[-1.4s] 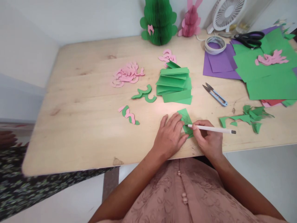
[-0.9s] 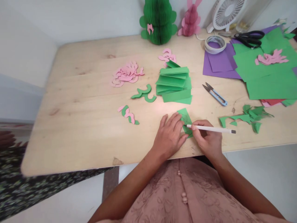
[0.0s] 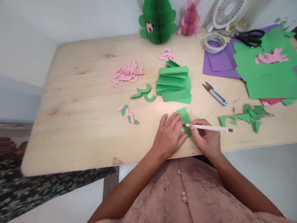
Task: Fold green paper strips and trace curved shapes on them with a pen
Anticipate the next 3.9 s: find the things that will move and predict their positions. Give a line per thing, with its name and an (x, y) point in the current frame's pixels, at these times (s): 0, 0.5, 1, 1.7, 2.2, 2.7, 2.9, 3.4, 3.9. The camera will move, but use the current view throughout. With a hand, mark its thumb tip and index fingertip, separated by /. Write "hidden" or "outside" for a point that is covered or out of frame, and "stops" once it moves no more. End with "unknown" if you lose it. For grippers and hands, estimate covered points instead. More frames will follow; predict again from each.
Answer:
white pen with dark end: (208, 128) (208, 128) (207, 128) (211, 128) (209, 128) (209, 128) (210, 128) (215, 127) (212, 128)

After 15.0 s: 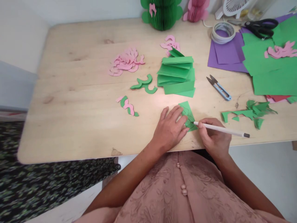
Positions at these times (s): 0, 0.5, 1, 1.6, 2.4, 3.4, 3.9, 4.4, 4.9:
white pen with dark end: (221, 129) (219, 129) (223, 130) (222, 128) (216, 129) stops
right hand: (200, 124)/(199, 126) (199, 124)/(199, 126) (201, 124)/(200, 124) (197, 126)/(197, 127) (194, 127)/(194, 128) stops

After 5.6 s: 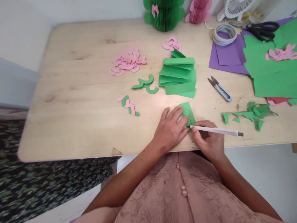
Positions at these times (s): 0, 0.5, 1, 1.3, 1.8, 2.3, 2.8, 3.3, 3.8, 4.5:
white pen with dark end: (216, 130) (216, 131) (218, 130) (219, 131) (217, 130) (216, 130) (218, 130) (219, 130) (220, 130) (223, 129)

